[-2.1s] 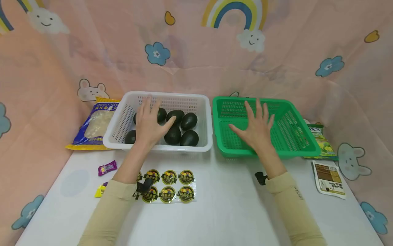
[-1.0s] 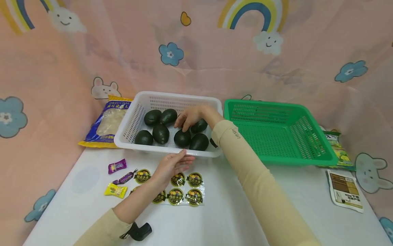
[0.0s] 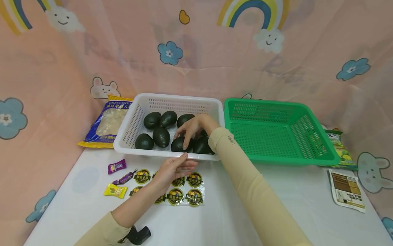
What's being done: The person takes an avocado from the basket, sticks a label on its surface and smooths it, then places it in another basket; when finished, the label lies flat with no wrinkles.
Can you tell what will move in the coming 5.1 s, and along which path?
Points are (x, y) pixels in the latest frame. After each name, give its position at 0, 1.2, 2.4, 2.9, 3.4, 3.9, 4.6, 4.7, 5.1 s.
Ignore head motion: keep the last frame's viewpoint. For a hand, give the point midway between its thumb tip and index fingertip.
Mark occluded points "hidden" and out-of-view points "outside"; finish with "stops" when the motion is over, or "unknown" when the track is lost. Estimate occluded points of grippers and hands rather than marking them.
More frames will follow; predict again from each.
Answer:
dark green avocado: (182, 145) (233, 184) (230, 181) (226, 190) (228, 188) stops
round black and gold label: (195, 180) (195, 180) (195, 180) (196, 182) (197, 189) (198, 185) (227, 189) stops
left hand: (193, 158) (197, 174) (190, 182) (190, 184) (192, 188) (194, 186) (221, 189) (219, 189) (226, 186)
right hand: (179, 145) (228, 184) (222, 182) (216, 191) (206, 187) (207, 184) (234, 185) (234, 185) (230, 188)

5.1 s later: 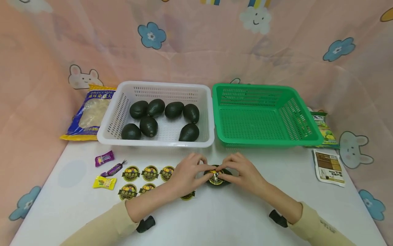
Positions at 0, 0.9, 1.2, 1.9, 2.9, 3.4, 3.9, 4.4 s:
dark green avocado: (218, 177) (220, 178) (237, 150) (240, 134) stops
dark green avocado: (148, 126) (148, 126) (148, 126) (148, 126) (148, 126) (148, 126) (153, 130) (177, 124)
round black and gold label: (216, 177) (217, 178) (233, 148) (240, 134) stops
left hand: (215, 173) (223, 181) (239, 153) (248, 125) (182, 149) stops
right hand: (220, 175) (242, 147) (245, 146) (244, 147) (197, 143) (150, 118) (147, 131) (174, 123)

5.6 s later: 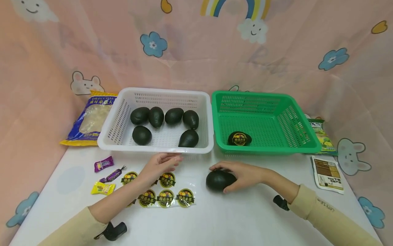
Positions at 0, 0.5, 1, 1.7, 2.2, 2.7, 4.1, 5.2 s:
dark green avocado: (220, 180) (218, 179) (218, 179) (218, 179) (218, 179) (222, 179) (241, 129) (235, 126)
round black and gold label: (167, 180) (167, 180) (172, 191) (192, 177) (219, 179) (218, 181) (237, 126) (233, 121)
round black and gold label: (151, 181) (151, 181) (153, 183) (155, 186) stops
round black and gold label: (130, 178) (130, 178) (131, 179) (137, 185) (137, 185) (137, 185) (137, 185) hidden
clear sticker sheet: (158, 189) (156, 194) (161, 198) (165, 198) stops
left hand: (181, 159) (166, 187) (171, 187) (186, 179) (213, 182) (219, 178) (242, 133) (188, 159)
right hand: (218, 181) (198, 181) (179, 191) (200, 176) (228, 178) (227, 178) (249, 151) (242, 155)

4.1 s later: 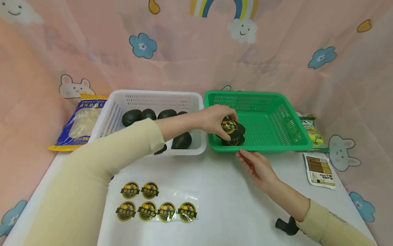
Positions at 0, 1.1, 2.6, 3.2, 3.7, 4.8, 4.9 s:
dark green avocado: (132, 139) (132, 139) (136, 142) (160, 143) (154, 141) (193, 138) (205, 154)
left hand: (234, 133) (182, 161) (170, 157) stops
right hand: (242, 151) (235, 155) (133, 139) (149, 147) (149, 134) (192, 138) (203, 153)

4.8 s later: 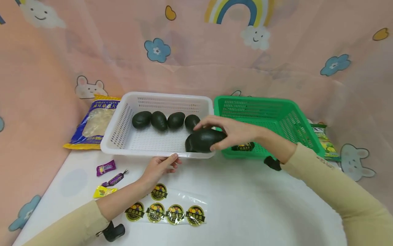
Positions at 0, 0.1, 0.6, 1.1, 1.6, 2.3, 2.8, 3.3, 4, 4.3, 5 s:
dark green avocado: (208, 141) (220, 157) (228, 185) (231, 184) (232, 181) (232, 181) (232, 181) (234, 180) (231, 184) (236, 188) (233, 136)
round black and gold label: (158, 192) (158, 192) (158, 192) (158, 192) (173, 199) (203, 186) (228, 180) (230, 182) (232, 188) (235, 191) (235, 134)
round black and gold label: hidden hidden hidden (144, 189) (154, 191) (166, 193) stops
clear sticker sheet: (167, 204) (167, 204) (167, 204) (167, 203) (183, 211) (196, 205) stops
left hand: (179, 158) (180, 158) (179, 158) (162, 190) (166, 199) (190, 187) (221, 183) (224, 184) (234, 187) (238, 191) (242, 129)
right hand: (203, 140) (214, 156) (224, 187) (223, 186) (198, 192) (210, 186) (235, 181) (237, 182) (249, 160) (254, 155) (254, 156)

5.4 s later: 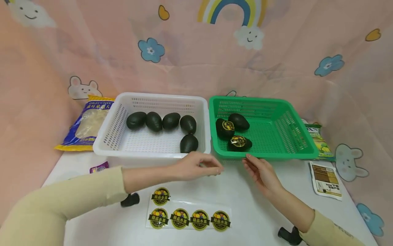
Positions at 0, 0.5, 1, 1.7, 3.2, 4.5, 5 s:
dark green avocado: (189, 143) (189, 143) (187, 144) (156, 143) (225, 178) (222, 175) (222, 175)
round black and gold label: (161, 196) (161, 196) (161, 196) (161, 196) (161, 196) (170, 199) (183, 193)
clear sticker sheet: (190, 208) (190, 208) (190, 208) (190, 208) (190, 208) (199, 215) (204, 207)
left hand: (222, 170) (169, 159) (169, 159) (169, 159) (169, 158) (171, 196) (179, 198)
right hand: (249, 156) (216, 166) (190, 137) (159, 137) (222, 176) (192, 196) (193, 198)

